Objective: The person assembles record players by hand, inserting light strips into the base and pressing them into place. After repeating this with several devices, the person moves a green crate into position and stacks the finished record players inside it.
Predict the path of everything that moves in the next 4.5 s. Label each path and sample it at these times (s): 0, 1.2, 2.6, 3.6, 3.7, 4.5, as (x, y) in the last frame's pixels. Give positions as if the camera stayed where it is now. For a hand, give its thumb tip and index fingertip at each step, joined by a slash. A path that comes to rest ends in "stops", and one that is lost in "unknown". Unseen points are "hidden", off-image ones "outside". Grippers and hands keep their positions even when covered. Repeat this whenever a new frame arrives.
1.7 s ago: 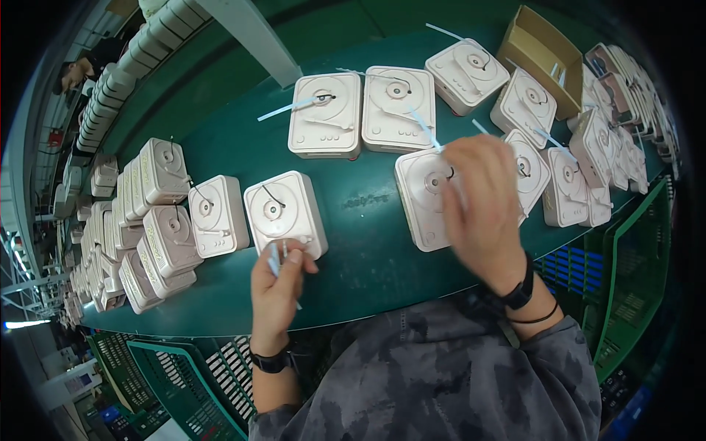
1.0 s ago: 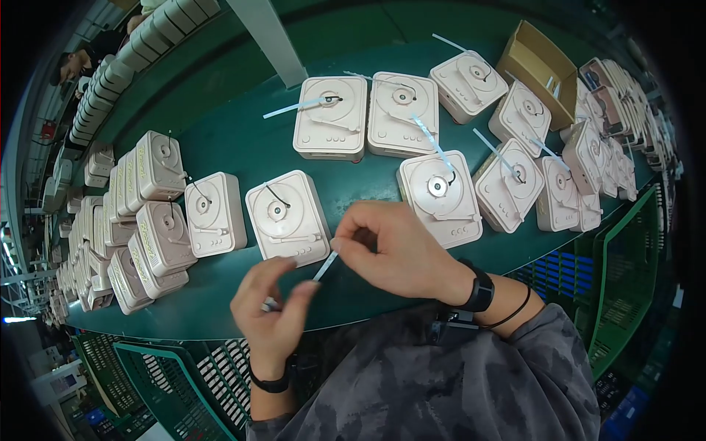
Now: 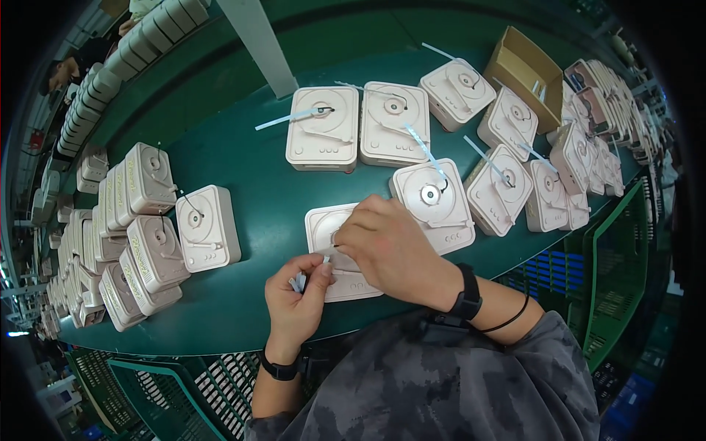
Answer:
pink record player: (344, 251) (346, 256) (331, 242) (442, 99) stops
pink record player: (207, 228) (207, 228) (230, 234) (307, 252) (307, 252) (296, 255)
bunch of light strips: (298, 282) (316, 276) (251, 289) (316, 306) (312, 306) (250, 321)
light strip: (328, 259) (330, 266) (325, 265) (429, 121) stops
light strip: hidden hidden hidden (345, 277) (342, 277) (279, 318)
left hand: (322, 266)/(321, 258) (331, 268)/(332, 258) (241, 280)/(237, 265) (345, 295)/(354, 289) (342, 294)/(351, 287) (253, 297)/(265, 292)
right hand: (350, 251)/(342, 244) (352, 258)/(348, 252) (374, 278)/(348, 234) (362, 254)/(359, 248) (364, 253)/(361, 248) (309, 265)/(301, 254)

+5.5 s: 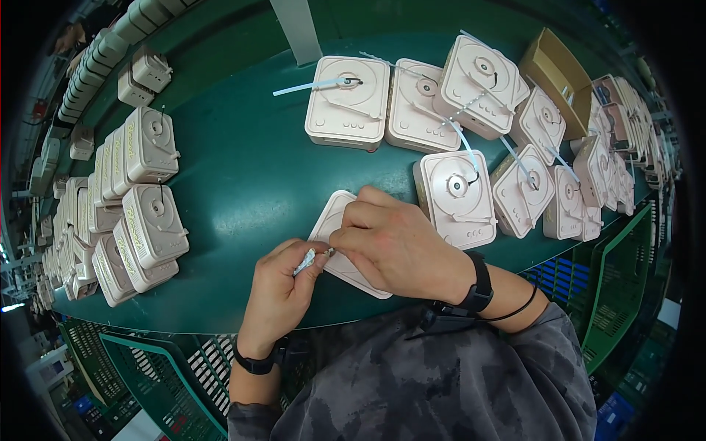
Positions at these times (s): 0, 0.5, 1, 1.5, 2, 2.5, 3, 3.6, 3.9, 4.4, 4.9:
pink record player: (353, 243) (350, 243) (344, 239) (343, 237) (341, 237) (344, 238) (344, 240) (342, 234) (343, 242) (535, 182) (551, 139)
pink record player: (135, 89) (135, 89) (135, 89) (135, 89) (135, 89) (135, 89) (135, 89) (135, 89) (135, 89) (135, 89) (215, 13)
bunch of light strips: (303, 263) (304, 263) (319, 272) (330, 275) (325, 276) (325, 271) (313, 269) (326, 274) (286, 267) (192, 125) hidden
left hand: (321, 257)/(324, 250) (322, 260)/(324, 252) (313, 268)/(325, 253) (314, 278)/(329, 253) (318, 271)/(328, 249) (315, 272)/(326, 254) (319, 264)/(323, 249) (319, 262)/(326, 248) (296, 253)/(299, 242) (203, 81)/(203, 89) (236, 23)/(217, 43)
right hand: (348, 251)/(340, 246) (349, 254)/(340, 249) (344, 261)/(345, 251) (347, 264)/(350, 252) (345, 265)/(348, 254) (344, 262)/(348, 251) (345, 256)/(345, 247) (343, 267)/(346, 254) (343, 288)/(336, 238) (513, 249)/(559, 164) (461, 6)/outside

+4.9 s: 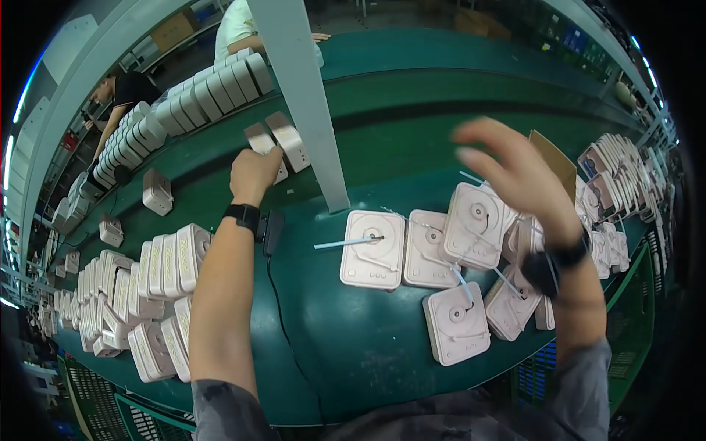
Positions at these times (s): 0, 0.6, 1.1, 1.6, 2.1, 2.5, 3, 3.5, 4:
pink record player: (266, 151) (258, 156) (269, 292) (254, 322) stops
pink record player: (288, 141) (307, 130) (402, 214) (374, 362) (372, 360) (374, 366) (377, 363) stops
bunch of light strips: hidden hidden (269, 362) (300, 386) (358, 391) (329, 382) (335, 366) (342, 365) (350, 362)
light strip: hidden hidden hidden hidden (377, 388) (350, 372) (354, 354) (353, 361) (360, 358)
left hand: (277, 150)/(258, 163) (255, 163)/(250, 184) (253, 304)/(256, 324) (311, 384)/(307, 369) (383, 393)/(382, 376) (354, 372)/(352, 369) (355, 355)/(356, 348) (356, 360)/(358, 351) (348, 362)/(359, 351)
right hand: (467, 162)/(463, 136) (313, 127)/(322, 131) (438, 285)/(444, 239) (380, 404)/(379, 374) (386, 389)/(385, 383) (379, 358)/(382, 349) (380, 352)/(379, 345) (382, 353)/(374, 348) (381, 354)/(372, 347)

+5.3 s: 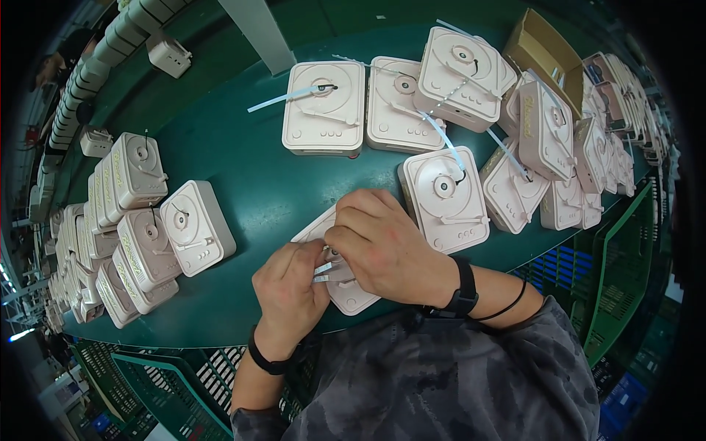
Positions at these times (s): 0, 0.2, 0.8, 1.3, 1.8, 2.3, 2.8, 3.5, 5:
pink record player: (197, 227) (197, 227) (197, 227) (214, 237) (289, 256) (289, 256) (289, 256) (315, 261) (340, 271)
pink record player: (342, 259) (341, 258) (339, 259) (333, 141) (379, 84) stops
bunch of light strips: (322, 272) (326, 273) (279, 268) (231, 272) (316, 286) (277, 303) (250, 310) (265, 277) (301, 282)
light strip: (327, 252) (320, 255) (299, 265) (244, 112) (319, 44) stops
light strip: hidden hidden hidden hidden hidden (325, 254) (301, 281) (291, 248) (324, 262)
left hand: (309, 268)/(322, 245) (313, 272)/(324, 244) (272, 258)/(268, 236) (231, 266)/(222, 250) (343, 285)/(354, 277) (298, 277)/(311, 261) (259, 278)/(272, 267) (286, 255)/(287, 248) (320, 266)/(321, 260)
right hand: (344, 252)/(337, 241) (346, 254)/(337, 242) (359, 279)/(349, 251) (372, 206)/(359, 139) (352, 245)/(333, 206) (351, 240)/(347, 237) (336, 280)/(333, 274) (316, 252)/(312, 243) (348, 263)/(338, 254)

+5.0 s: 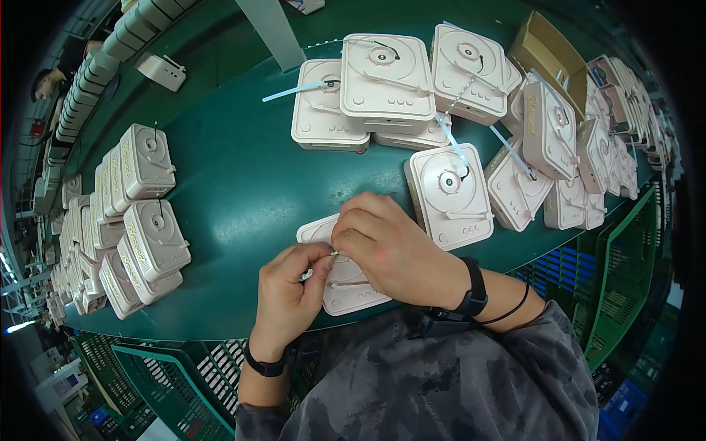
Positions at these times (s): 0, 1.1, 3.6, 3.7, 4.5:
pink record player: (345, 262) (343, 259) (468, 167) stops
pink record player: (307, 6) hidden outside outside (340, 258)
pink record player: (162, 71) (162, 71) (220, 190) (217, 196) (212, 215)
bunch of light strips: (306, 275) (339, 285) hidden hidden (306, 298)
light strip: (329, 255) hidden hidden hidden (443, 122)
left hand: (325, 260)/(326, 253) (326, 272)/(336, 254) (188, 219)/(203, 215) (193, 226)/(207, 220) (245, 256)/(328, 270)
right hand: (353, 256)/(344, 247) (355, 258)/(347, 248) outside (494, 49)/(483, 21) (349, 286)/(340, 266)

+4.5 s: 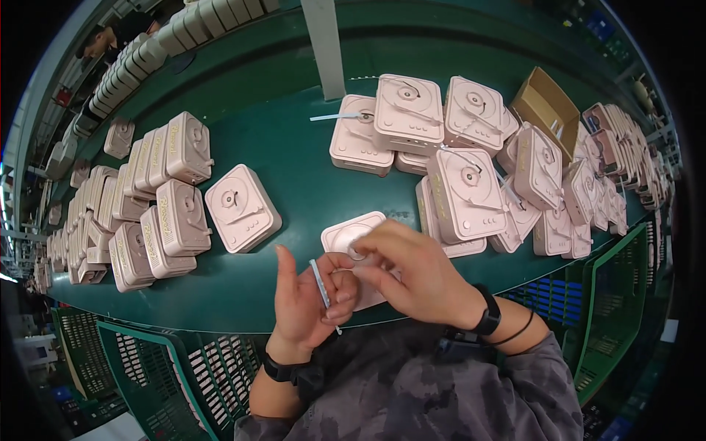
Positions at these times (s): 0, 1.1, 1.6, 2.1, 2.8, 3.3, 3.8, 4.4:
light strip: (344, 268) (340, 255) (343, 251) (345, 253) (351, 258) (351, 256) (351, 259) (349, 230)
left hand: (273, 243)/(347, 265) (342, 265)/(338, 258) (346, 256)/(343, 248) (348, 259)/(346, 258) (349, 264)/(350, 257) (346, 261)/(348, 255) (346, 266)/(348, 257) (346, 265)/(355, 252)
right hand: (363, 282)/(358, 262) (374, 248)/(376, 237) (371, 252)/(371, 242) (366, 258)/(362, 248) stops

